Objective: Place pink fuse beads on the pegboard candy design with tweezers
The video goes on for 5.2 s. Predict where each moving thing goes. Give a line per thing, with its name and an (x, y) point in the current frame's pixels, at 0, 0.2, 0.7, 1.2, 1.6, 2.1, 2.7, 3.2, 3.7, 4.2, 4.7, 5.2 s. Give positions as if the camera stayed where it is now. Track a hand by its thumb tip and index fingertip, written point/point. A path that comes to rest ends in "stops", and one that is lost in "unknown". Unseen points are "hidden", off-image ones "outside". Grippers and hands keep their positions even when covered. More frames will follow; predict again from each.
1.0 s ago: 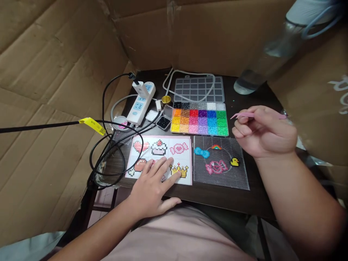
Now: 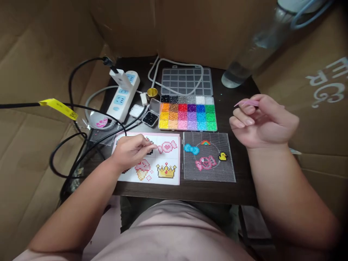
pink tweezers: (253, 104) (257, 100) (254, 101) (238, 103) (226, 107) (207, 114) (203, 116) (202, 118) (202, 117) (201, 118) (203, 117) (232, 115)
left hand: (157, 147)/(148, 150) (159, 147)/(142, 153) (163, 149)/(161, 148) (180, 148)/(178, 147) (186, 134)/(173, 147) (167, 144)/(169, 143) (166, 157)/(167, 148) (167, 155)/(166, 149) (167, 152)/(167, 149) (167, 152)/(167, 150) (167, 153)/(167, 149) (164, 162)/(167, 147)
right hand: (259, 97)/(236, 102) (261, 97)/(234, 95) (255, 96)/(254, 99) (232, 104)/(228, 103) (214, 110)/(211, 110) (195, 115)/(195, 116) (193, 118)/(191, 119) (191, 119)/(190, 119) (190, 119)/(189, 120) (190, 120)/(188, 120) (192, 119)/(190, 118) (216, 114)/(217, 114)

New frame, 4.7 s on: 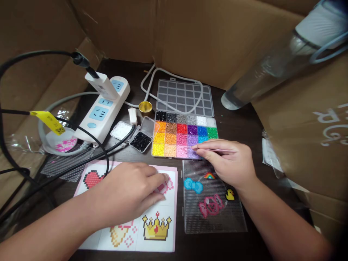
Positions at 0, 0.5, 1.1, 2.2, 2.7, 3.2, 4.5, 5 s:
pink tweezers: (211, 149) (270, 167) (257, 229) (246, 222) (251, 223) (252, 228) (205, 144) (203, 145)
left hand: (162, 194)/(161, 185) (156, 205)/(161, 179) (157, 201)/(162, 173) (159, 204)/(163, 175) (158, 204)/(163, 176) (157, 207)/(164, 179) (155, 208)/(163, 176) (155, 208)/(164, 175)
right hand: (197, 149)/(195, 148) (241, 158)/(244, 160) (238, 216)/(236, 220) (231, 211)/(228, 211) (235, 212)/(233, 212) (237, 219)/(234, 217) (193, 144)/(190, 144) (192, 145)/(190, 145)

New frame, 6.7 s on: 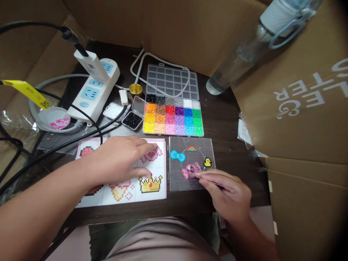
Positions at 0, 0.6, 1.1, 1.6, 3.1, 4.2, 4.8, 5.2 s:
pink tweezers: (212, 181) (211, 180) (212, 181) (212, 181) (215, 180) (216, 105) (215, 110) (259, 113)
right hand: (201, 176)/(196, 178) (201, 176)/(196, 178) (201, 176)/(196, 178) (200, 177)/(196, 178) (203, 177)/(202, 176) (218, 96)/(216, 100) (208, 104)/(208, 106) (247, 113)/(245, 113)

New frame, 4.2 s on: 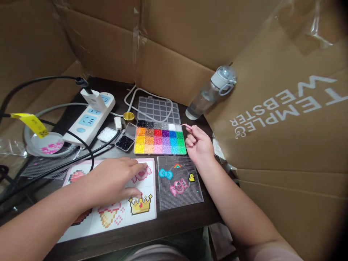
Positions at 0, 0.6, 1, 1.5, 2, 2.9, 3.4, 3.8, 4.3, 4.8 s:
pink tweezers: (192, 130) (192, 133) (218, 138) (220, 197) (219, 198) (220, 197) (222, 194) (210, 152) (206, 164) (204, 165)
right hand: (193, 124)/(192, 127) (187, 130)/(187, 130) (211, 137)/(210, 137) (213, 195)/(212, 196) (212, 196)/(209, 197) (213, 195)/(210, 196) (217, 192)/(216, 194) (202, 150)/(201, 151) (199, 161)/(197, 162) (197, 163)/(194, 164)

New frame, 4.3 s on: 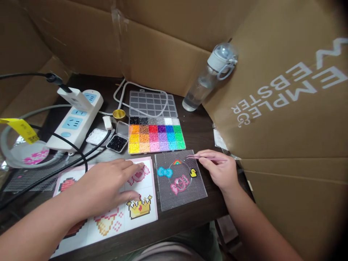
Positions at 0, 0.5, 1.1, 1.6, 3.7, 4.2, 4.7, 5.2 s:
pink tweezers: (207, 158) (205, 160) (203, 161) (205, 142) (201, 147) (203, 145) (175, 137) (176, 141)
right hand: (199, 156)/(197, 157) (197, 158)/(194, 159) (196, 159)/(193, 161) (196, 142)/(194, 142) (193, 145)/(192, 146) (196, 142)/(195, 143) (165, 139)/(165, 138) (166, 143)/(166, 144)

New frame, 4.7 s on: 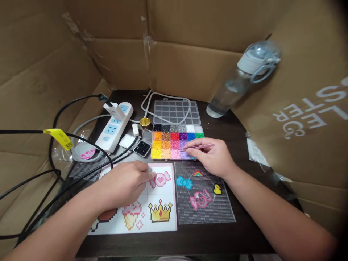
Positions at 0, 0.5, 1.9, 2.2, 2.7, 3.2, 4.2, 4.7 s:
pink tweezers: (197, 146) (198, 150) (196, 150) (196, 150) (200, 149) (247, 205) (224, 212) (224, 212)
right hand: (186, 148)/(186, 147) (187, 152)/(187, 152) (187, 152)/(187, 153) (187, 152)/(187, 153) (190, 149)/(190, 150) (228, 198)/(230, 201) (212, 209)/(209, 211) (212, 210)/(209, 211)

